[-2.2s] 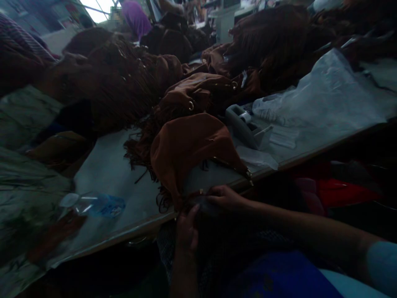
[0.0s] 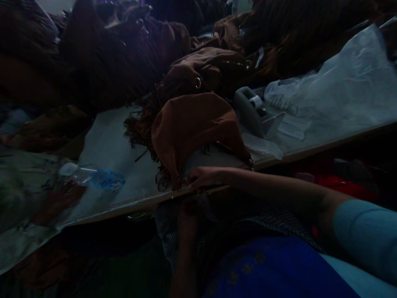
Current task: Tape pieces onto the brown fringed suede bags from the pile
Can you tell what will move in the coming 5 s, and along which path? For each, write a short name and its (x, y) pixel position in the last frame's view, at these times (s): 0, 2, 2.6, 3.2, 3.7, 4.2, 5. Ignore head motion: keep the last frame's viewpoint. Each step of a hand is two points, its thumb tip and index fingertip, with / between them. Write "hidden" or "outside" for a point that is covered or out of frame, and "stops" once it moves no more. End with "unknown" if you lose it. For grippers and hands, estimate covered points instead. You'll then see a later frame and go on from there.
small clear plastic piece: (205, 205) (196, 192) hidden hidden hidden hidden hidden
left hand: (202, 205)/(195, 200) (199, 191)/(194, 184) (185, 184)/(184, 180) (180, 180)/(181, 176) (180, 181)/(180, 178) (183, 181)/(184, 177) (185, 182)/(184, 181)
right hand: (188, 191)/(193, 190) (187, 179)/(189, 181) (186, 176)/(185, 179) (180, 172)/(179, 173) (182, 176)/(181, 176) (187, 178)/(188, 179) (189, 180)/(186, 181)

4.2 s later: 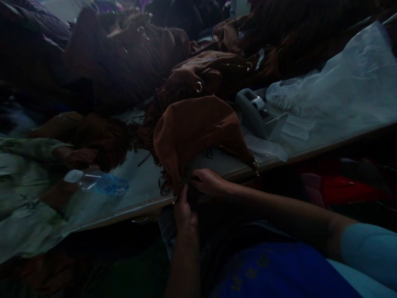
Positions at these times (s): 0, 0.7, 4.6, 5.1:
left hand: (187, 185)/(187, 181) (188, 186)/(188, 185) (179, 192)/(181, 194) unknown
right hand: (191, 182)/(191, 183) (193, 184)/(190, 185) (184, 186)/(184, 188) (180, 187)/(183, 184)

